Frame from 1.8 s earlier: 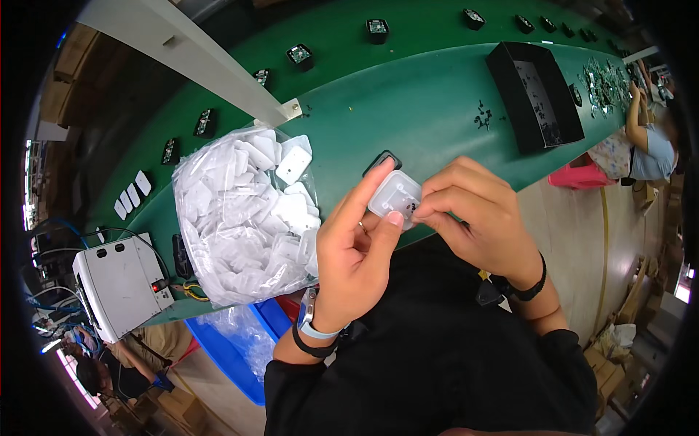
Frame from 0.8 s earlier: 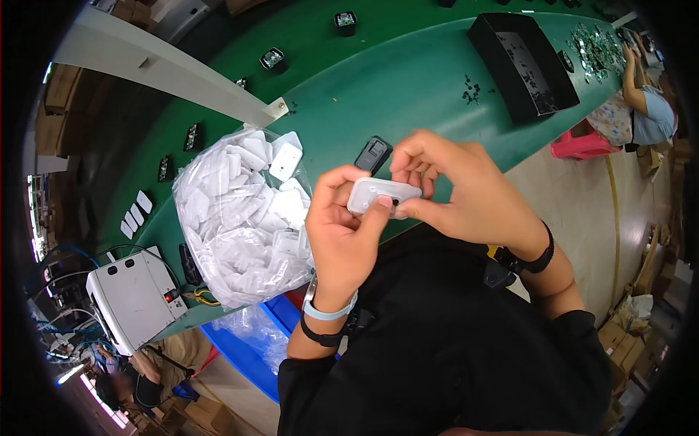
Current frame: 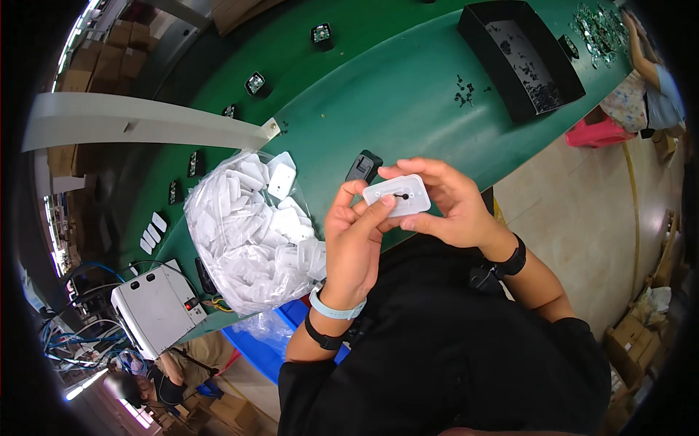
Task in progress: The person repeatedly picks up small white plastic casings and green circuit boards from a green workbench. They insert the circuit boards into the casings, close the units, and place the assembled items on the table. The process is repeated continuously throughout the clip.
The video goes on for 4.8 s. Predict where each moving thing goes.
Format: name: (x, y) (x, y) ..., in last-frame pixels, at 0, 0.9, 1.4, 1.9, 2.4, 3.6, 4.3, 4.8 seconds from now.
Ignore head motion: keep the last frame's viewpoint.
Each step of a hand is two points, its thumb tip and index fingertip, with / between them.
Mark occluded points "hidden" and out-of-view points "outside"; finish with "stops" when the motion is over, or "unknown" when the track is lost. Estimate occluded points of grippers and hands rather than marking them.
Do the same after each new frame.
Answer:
white plastic lid: (396, 196) (442, 176) (435, 176) (429, 180) (387, 161) (314, 55) stops
black casing with circuit board: (364, 168) (376, 170) (401, 182) (397, 186) (370, 161) hidden hidden hidden
white plastic lid: hidden hidden hidden hidden hidden (287, 178) (357, 194) (374, 207)
small black button piece: (402, 196) (438, 176) hidden hidden hidden hidden hidden hidden
left hand: (383, 195)/(371, 186) (386, 190)/(376, 162) (410, 208)/(393, 170) (407, 211)/(397, 173) (379, 181)/(385, 160) (301, 184)/(277, 165) (355, 218)/(337, 159) (385, 237)/(362, 182)
right hand: (406, 226)/(399, 165) (438, 201)/(430, 142) (421, 211)/(413, 156) (416, 212)/(409, 163) (392, 188)/(399, 155) (471, 98)/(469, 95) (433, 125)/(435, 122) (407, 212)/(403, 204)

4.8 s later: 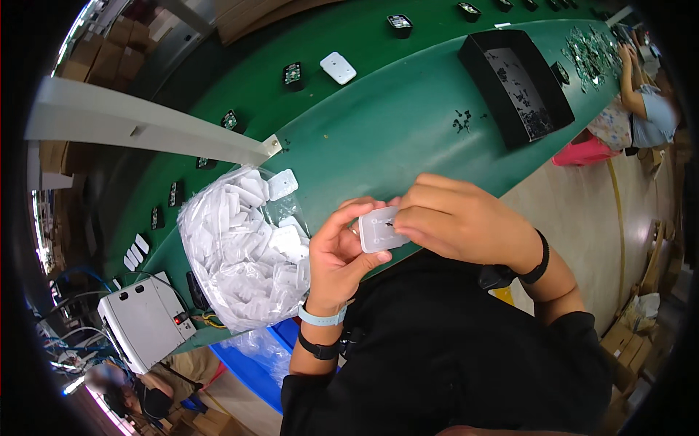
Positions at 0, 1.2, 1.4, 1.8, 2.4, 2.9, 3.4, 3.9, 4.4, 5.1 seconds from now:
white plastic lid: (381, 229) (396, 265) (389, 267) (379, 275) (314, 243) (368, 198) (367, 210) (458, 222) (458, 223) (411, 226)
black casing with circuit board: (156, 217) (156, 217) (156, 217) (156, 217) (156, 217) (162, 215) (167, 264) (399, 229) (395, 219) (378, 209)
small black button piece: (391, 225) (400, 238) (392, 241) (385, 249) (367, 201) (405, 177) (375, 194) (423, 221) hidden hidden
left hand: (390, 257)/(372, 205) (397, 254)/(379, 207) (395, 251)/(377, 210) (378, 245)/(365, 219) (190, 215)/(177, 204) (164, 221)/(157, 219) (161, 281)/(141, 261) (411, 246)/(408, 210) (414, 246)/(402, 207) (412, 238)/(394, 202)
right hand: (413, 234)/(410, 227) (423, 239)/(418, 240) (421, 244)/(416, 240) (397, 266)/(391, 223) (371, 233)/(351, 159) (424, 193)/(389, 141) (396, 201)/(355, 166) (427, 249)/(420, 201) (426, 247)/(423, 215) (402, 235)/(405, 213)

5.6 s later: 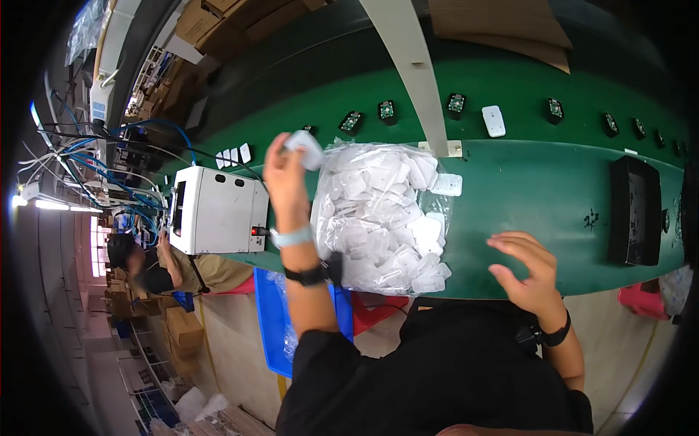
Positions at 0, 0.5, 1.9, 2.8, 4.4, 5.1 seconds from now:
white plastic lid: (305, 149) (262, 146) (255, 152) stops
white plastic lid: hidden hidden (517, 220) (566, 285) (518, 236) (536, 236)
black casing with circuit board: (309, 131) (309, 131) (309, 131) (309, 131) (309, 131) (275, 134)
small black button piece: hidden hidden (597, 264) (582, 297) (524, 232) (541, 232)
left hand: (301, 149)/(288, 135) (259, 147)/(257, 149) (522, 225)/(529, 209) (562, 302)/(577, 271) (345, 170)/(346, 160) (287, 144)/(278, 132)
right hand: (494, 265)/(497, 245) (589, 250)/(590, 248) (596, 269)/(603, 262) (581, 300)/(598, 296) (522, 256)/(519, 203) (544, 254)/(539, 209)

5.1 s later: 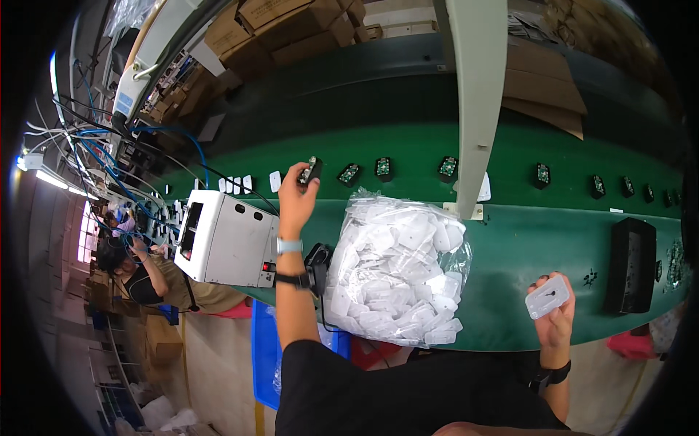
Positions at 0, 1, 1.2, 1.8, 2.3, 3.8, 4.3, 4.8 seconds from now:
white plastic lid: (547, 296) (603, 364) (602, 367) (581, 340) (574, 329) (549, 186) (540, 184) (540, 184)
black casing with circuit board: (309, 172) (565, 349) (564, 354) (557, 327) (575, 326) hidden hidden hidden
small black button piece: (552, 293) (603, 362) (602, 366) (581, 337) hidden hidden hidden hidden
left hand: (315, 183)/(307, 169) (540, 361)/(562, 361) (539, 366)/(558, 356) (549, 328)/(551, 296) (561, 337)/(577, 307) (446, 267)/(446, 256) (441, 241)/(435, 234) (494, 274)/(493, 255)
right hand: (554, 312)/(551, 272) (598, 391)/(604, 339) (595, 395)/(603, 343) (571, 357)/(590, 315) (564, 351)/(582, 312) (547, 184)/(552, 173) (583, 214)/(586, 209) (595, 285)/(596, 284)

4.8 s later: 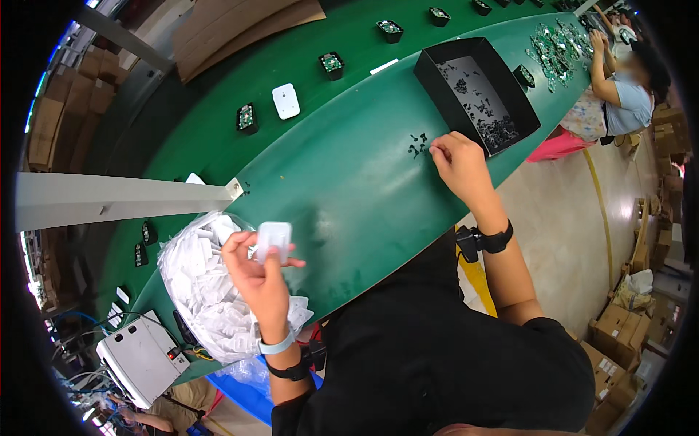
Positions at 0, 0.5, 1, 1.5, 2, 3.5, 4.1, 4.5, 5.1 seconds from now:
white plastic lid: (274, 241) (320, 243) (338, 257) (345, 269) (347, 285) (340, 239) (376, 250) (382, 231) (338, 217)
black casing with circuit board: (140, 254) (140, 254) (140, 254) (140, 254) (140, 254) (117, 279) (351, 252) (371, 236) (322, 220)
small black button piece: hidden hidden (351, 255) (347, 277) (345, 290) (346, 232) hidden hidden hidden
left hand: (272, 248)/(251, 235) (312, 241)/(307, 215) (351, 272)/(316, 230) (355, 288)/(323, 247) (348, 293)/(331, 255) (117, 281)/(110, 277) (362, 274)/(338, 229) (380, 255)/(361, 212) (333, 234)/(313, 201)
right hand: (436, 149)/(437, 147) (431, 159)/(433, 159) (363, 254)/(366, 249) (363, 275)/(365, 274) (355, 288)/(346, 267) (360, 258)/(329, 197) (381, 277)/(372, 220) (397, 261)/(392, 225) (347, 246)/(341, 224)

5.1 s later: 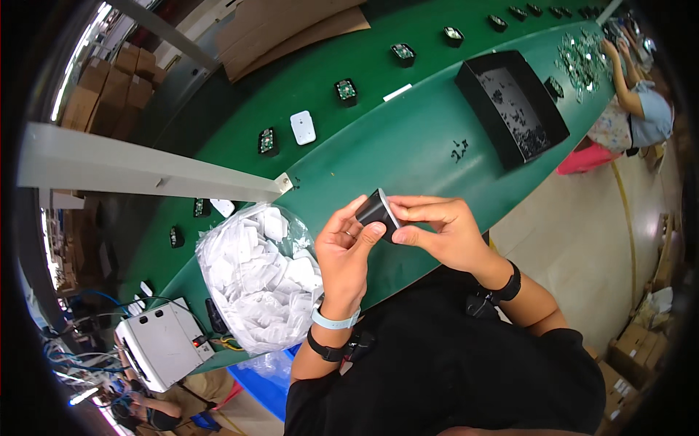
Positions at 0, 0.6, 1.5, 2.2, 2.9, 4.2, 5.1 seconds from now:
white plastic lid: (389, 209) (372, 80) (353, 92) stops
white plastic lid: hidden hidden (280, 234) (359, 248) (350, 253) (382, 245) (346, 267)
small black button piece: hidden hidden hidden hidden hidden (390, 240) (352, 265)
left hand: (384, 224)/(366, 194) (321, 264)/(310, 255) (292, 240)/(272, 216) (379, 265)/(351, 230) (368, 269)/(343, 236) (394, 256)/(377, 229) (341, 265)/(335, 245)
right hand: (397, 236)/(393, 215) (376, 90)/(381, 83) (461, 144)/(462, 143) (463, 145)/(464, 141) (464, 141)/(463, 140) (402, 245)/(406, 235) (363, 288)/(337, 253)

